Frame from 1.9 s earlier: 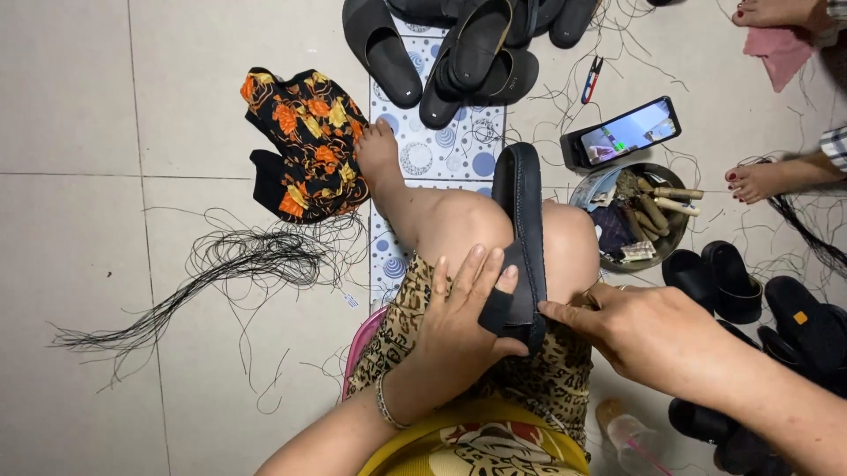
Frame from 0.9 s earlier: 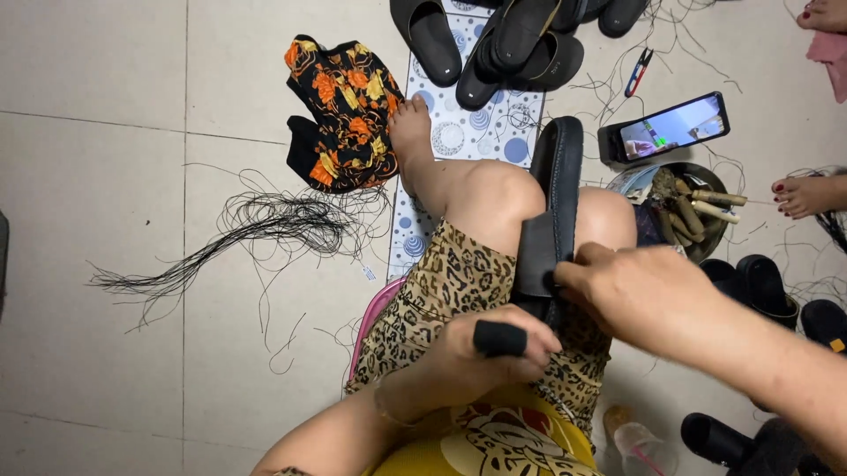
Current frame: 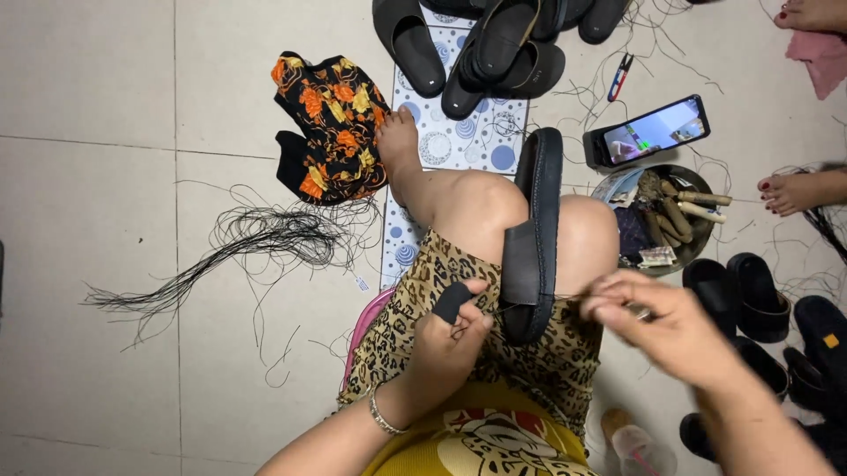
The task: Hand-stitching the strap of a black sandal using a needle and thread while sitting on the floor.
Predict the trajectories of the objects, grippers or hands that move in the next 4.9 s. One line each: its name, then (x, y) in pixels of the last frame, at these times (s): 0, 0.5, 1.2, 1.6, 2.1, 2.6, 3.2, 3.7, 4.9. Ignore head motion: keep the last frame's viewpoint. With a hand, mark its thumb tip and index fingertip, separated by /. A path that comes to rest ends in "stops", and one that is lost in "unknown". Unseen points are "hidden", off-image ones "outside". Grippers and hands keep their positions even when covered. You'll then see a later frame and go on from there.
black slide sandal: (533, 238) (533, 238) (533, 238) (533, 238) (533, 238) (543, 228) (542, 223) (541, 238) (516, 233)
wooden-handled stitching awl: (638, 311) (634, 288) hidden hidden hidden (571, 297) (567, 292) (570, 297) hidden
black stitching thread strand: (569, 296) (573, 285) (583, 289) (578, 297) (585, 290) (600, 280) hidden hidden hidden
left hand: (489, 318)/(488, 295) (234, 275)/(231, 267) (515, 367)/(475, 392) (511, 334)/(466, 352) (395, 306)/(400, 276) (543, 334)/(533, 248) (555, 318)/(536, 248) (476, 291)/(460, 273) (500, 312)/(495, 273)
right hand: (602, 314)/(584, 309) (603, 279)/(597, 275) (623, 295)/(625, 258) (605, 315)/(577, 321) (721, 275)/(747, 225) (612, 323)/(573, 294) (613, 319)/(582, 284) (573, 305)/(577, 288) (536, 282)/(529, 271)

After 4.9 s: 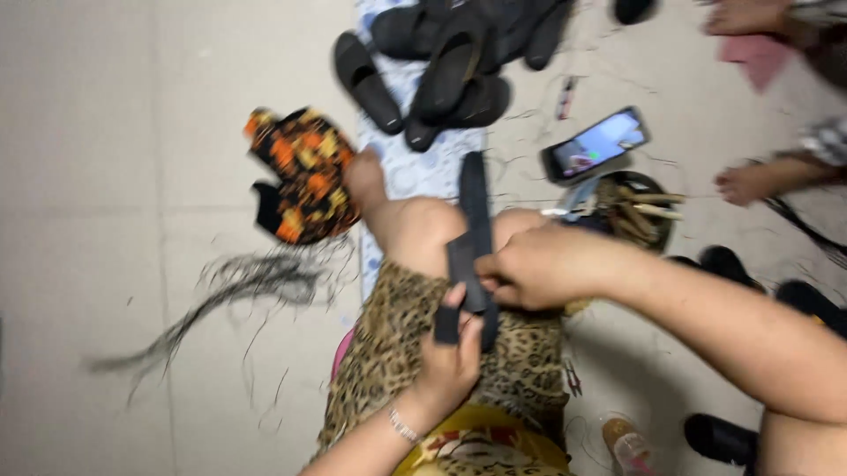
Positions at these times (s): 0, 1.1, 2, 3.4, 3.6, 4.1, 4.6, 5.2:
black slide sandal: (474, 249) (486, 260) (486, 260) (486, 260) (492, 247) (495, 241) (531, 280) (499, 374)
wooden-handled stitching awl: hidden hidden hidden hidden (523, 301) hidden hidden (567, 390)
black stitching thread strand: hidden (536, 299) hidden (536, 282) (554, 280) hidden hidden hidden
left hand: (474, 326)/(464, 288) (441, 336)/(441, 309) (375, 338)/(381, 316) (408, 290)/(382, 256) (506, 345)/(484, 268) (520, 326)/(494, 265) (515, 325)/(506, 280) (460, 379)/(459, 348)
right hand: (502, 293)/(496, 283) (524, 369)/(546, 383) outside (584, 301)/(559, 261) (560, 326)/(525, 299) (521, 322)/(542, 304) (582, 353)/(582, 335) (580, 393)/(588, 379)

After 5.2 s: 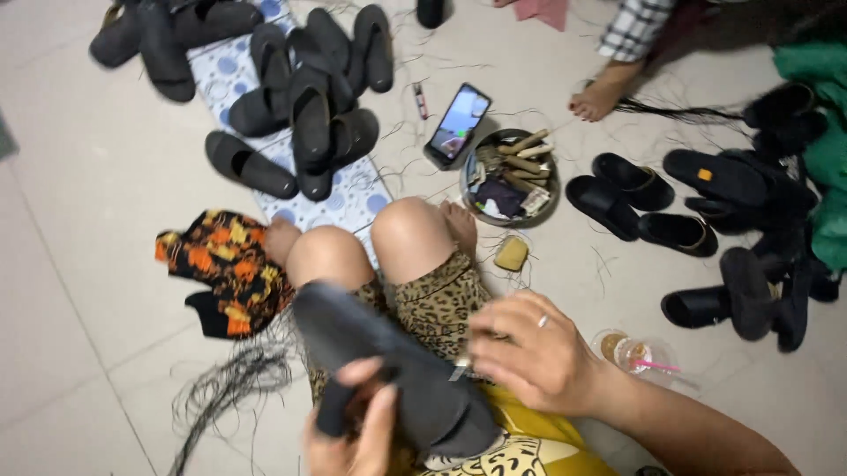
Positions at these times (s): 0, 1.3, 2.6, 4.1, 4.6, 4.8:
black slide sandal: (397, 377) (374, 375) (412, 321) (409, 320) (400, 324) (400, 324)
wooden-handled stitching awl: (463, 362) (424, 302) (487, 346) (559, 377) (527, 397) (567, 339)
left hand: (391, 400)/(376, 372) (413, 401)/(417, 387) (349, 374)/(342, 371) (416, 353)/(400, 357) (365, 326)/(363, 328) (312, 314)/(304, 297)
right hand: (477, 359)/(473, 344) (456, 363)/(437, 336) (480, 390)/(465, 371) (567, 387)/(537, 365) (514, 412)/(518, 415) (546, 354)/(533, 335)

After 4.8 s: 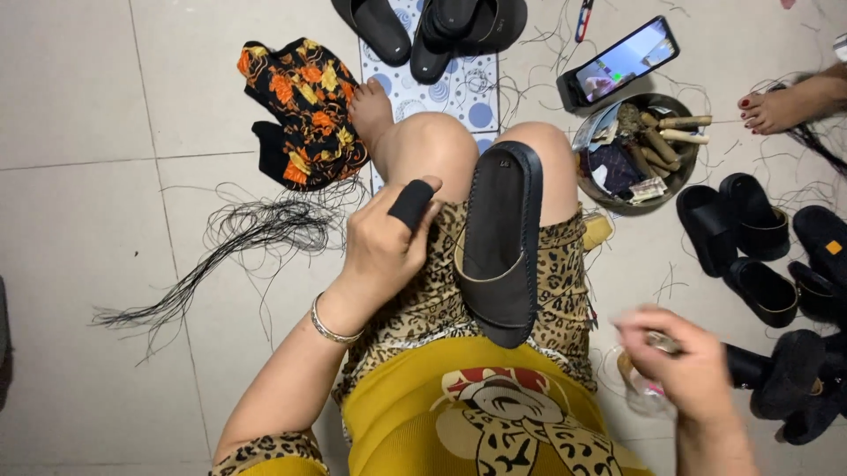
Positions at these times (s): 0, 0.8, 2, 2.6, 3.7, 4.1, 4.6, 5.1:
wooden-handled stitching awl: (660, 342) (566, 317) hidden hidden hidden (545, 327) stops
left hand: (431, 205)/(436, 183) (414, 202)/(424, 181) (329, 242)/(338, 247) (260, 195)/(290, 189) (500, 315)/(472, 244) (526, 336)/(530, 271) (521, 327)/(530, 279) (442, 297)/(444, 284)
right hand: (625, 345)/(622, 322) (571, 323)/(571, 300) (846, 290)/outside (794, 307)/(800, 297) (593, 341)/(569, 307) (576, 356)/(551, 325) (549, 340)/(546, 322) (538, 339)/(540, 307)

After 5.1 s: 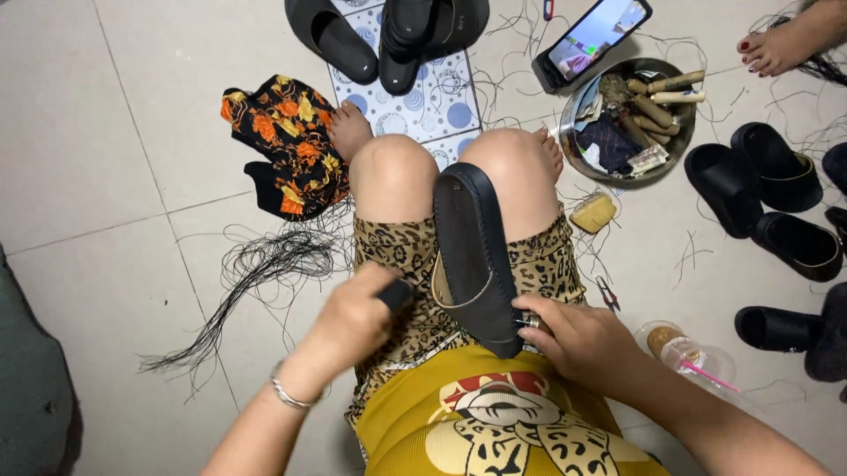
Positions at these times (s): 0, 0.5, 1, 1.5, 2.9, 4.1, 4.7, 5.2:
black slide sandal: (475, 259) (472, 256) (473, 268) (475, 262) (498, 276) (494, 272) stops
wooden-handled stitching awl: (528, 320) (524, 317) (598, 334) (675, 352) hidden (533, 329) stops
left hand: (416, 307)/(414, 295) (468, 290)/(452, 291) (454, 310)/(457, 314) (455, 286)/(458, 280) (430, 349)/(427, 358) (523, 362)/(503, 282) (498, 330)/(491, 280) (473, 304)/(474, 300)
right hand: (525, 333)/(522, 300) (522, 329)/(523, 298) (537, 342)/(515, 315) (653, 369)/(628, 326) (814, 261)/(810, 244) (576, 364)/(539, 329) (532, 337)/(534, 322) (533, 346)/(535, 318)

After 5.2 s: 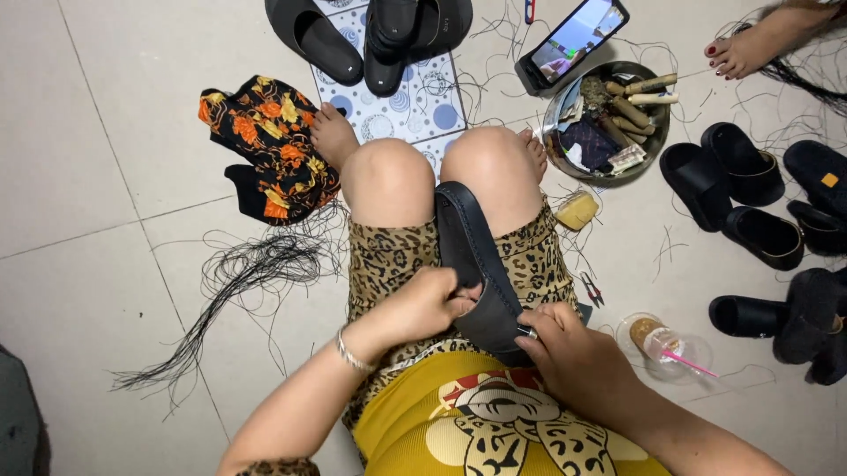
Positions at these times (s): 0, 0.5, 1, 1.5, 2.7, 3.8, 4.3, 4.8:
wooden-handled stitching awl: (525, 332) (600, 384) hidden hidden hidden hidden (520, 333) (527, 342)
left hand: (466, 305)/(467, 302) (461, 289)/(450, 294) (419, 269)/(398, 289) (418, 301)/(404, 309) (506, 363)/(494, 276) (512, 350)/(481, 284) (422, 323)/(432, 325) (459, 321)/(452, 325)
right hand: (525, 345)/(527, 318) (622, 382)/(616, 372) (563, 327)/(547, 319) (810, 291)/(821, 226) (572, 355)/(530, 329) (514, 352)/(519, 338) (521, 339)/(516, 317) (527, 349)/(519, 316)

